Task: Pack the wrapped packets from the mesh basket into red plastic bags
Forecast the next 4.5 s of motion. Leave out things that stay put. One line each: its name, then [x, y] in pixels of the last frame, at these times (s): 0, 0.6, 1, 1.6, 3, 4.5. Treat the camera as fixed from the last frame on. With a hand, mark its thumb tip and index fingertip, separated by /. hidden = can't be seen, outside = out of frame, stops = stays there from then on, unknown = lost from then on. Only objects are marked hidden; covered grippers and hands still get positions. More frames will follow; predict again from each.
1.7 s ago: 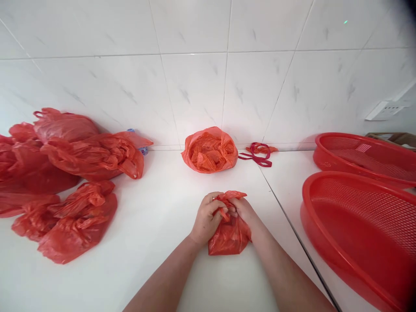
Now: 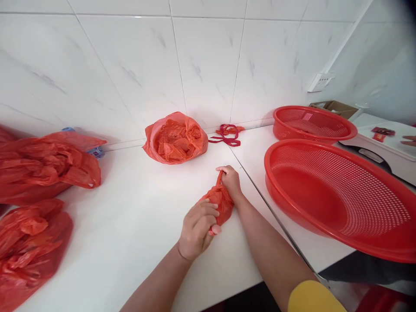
small red plastic bag with loop handles: [220, 205] [222, 207] [183, 220] [35, 231] [43, 214] [43, 214]
left hand: [222, 228]/[217, 230] [235, 225]/[223, 193] [168, 226]/[174, 212] [48, 238]/[7, 230] [153, 156]/[150, 161] unknown
right hand: [223, 173]/[215, 170] [215, 172]/[215, 169] [217, 172]/[216, 172] [218, 173]/[215, 173] [218, 171]/[215, 174] [210, 171]/[212, 173]

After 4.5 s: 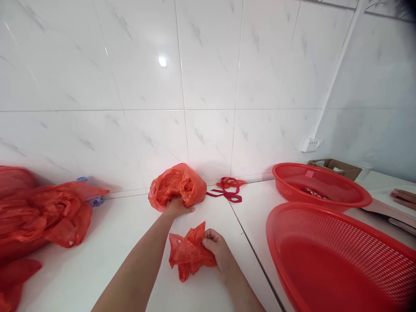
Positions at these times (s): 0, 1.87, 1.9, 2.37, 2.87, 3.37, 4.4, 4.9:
thin red plastic bag: [190, 251] [164, 272] [164, 272] [186, 257] [196, 239] [197, 239] [174, 266] [179, 271]
right hand: [202, 239]/[206, 241] [180, 275]/[184, 235] [178, 273]/[182, 238] [198, 239]/[199, 237] [232, 221]/[226, 223] [228, 222]/[220, 224] [206, 242]/[209, 241] [219, 231]/[204, 233]

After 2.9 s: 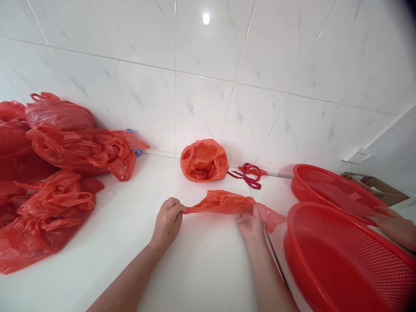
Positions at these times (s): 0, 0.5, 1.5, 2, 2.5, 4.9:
thin red plastic bag: [222, 204] [224, 204] [203, 217] [208, 221] [213, 211] [203, 250]
left hand: [177, 212]/[187, 213] [186, 220]/[196, 227] [164, 209]/[168, 205] [178, 210]/[185, 208] [193, 218]/[189, 200] [178, 267]/[188, 250]
right hand: [255, 200]/[248, 200] [252, 200]/[243, 199] [233, 208]/[233, 209] [248, 203]/[232, 201] unknown

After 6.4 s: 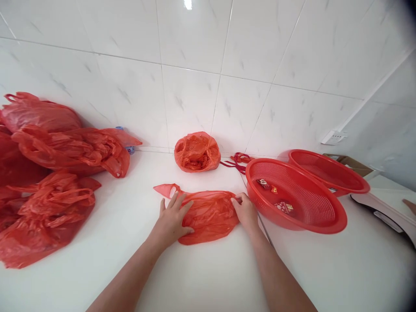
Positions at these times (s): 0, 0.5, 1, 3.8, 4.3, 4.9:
thin red plastic bag: [207, 217] [208, 210] [206, 204] [203, 206] [205, 206] [204, 210]
handful of small wrapped packets: [267, 186] [267, 186] [267, 186] hidden [277, 190] [206, 208]
left hand: [190, 225]/[192, 204] [199, 233]/[202, 243] [200, 231]/[203, 226] [180, 203]/[175, 192] [178, 204]/[176, 191] [179, 206]/[179, 192]
right hand: [235, 199]/[235, 199] [207, 216]/[204, 205] [272, 209]/[276, 194] unknown

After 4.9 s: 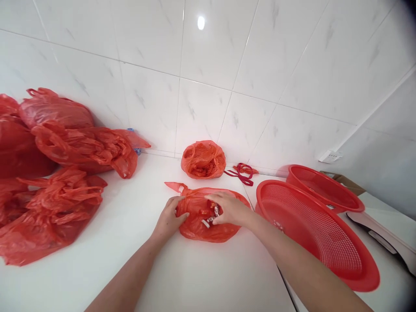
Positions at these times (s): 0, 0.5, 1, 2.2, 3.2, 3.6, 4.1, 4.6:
thin red plastic bag: [209, 217] [210, 215] [212, 214] [210, 220] [217, 217] [218, 218] [214, 221] [207, 217]
red and white patterned packet: [278, 225] [278, 225] [279, 198] [199, 219] hidden hidden hidden [197, 220]
left hand: [186, 211]/[186, 197] [188, 211]/[186, 198] [187, 210]/[185, 197] [187, 213]/[187, 197] [182, 207]/[181, 196] [176, 202]/[176, 205] [171, 209]/[168, 208] [189, 212]/[191, 210]

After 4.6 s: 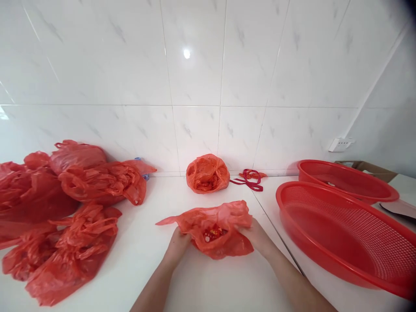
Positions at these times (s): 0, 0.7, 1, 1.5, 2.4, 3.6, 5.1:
thin red plastic bag: [216, 232] [226, 228] [227, 239] [225, 248] [228, 246] [231, 269] [225, 264]
left hand: [198, 229]/[199, 227] [201, 211]/[201, 212] [201, 210]/[203, 216] [209, 216]/[207, 213] [211, 212]/[205, 201] [175, 194]/[175, 193] unknown
right hand: [236, 223]/[231, 214] [252, 204]/[247, 202] [248, 204]/[244, 210] [220, 233]/[216, 225] [224, 230]/[220, 223] [219, 248]/[228, 253] [226, 241]/[224, 254]

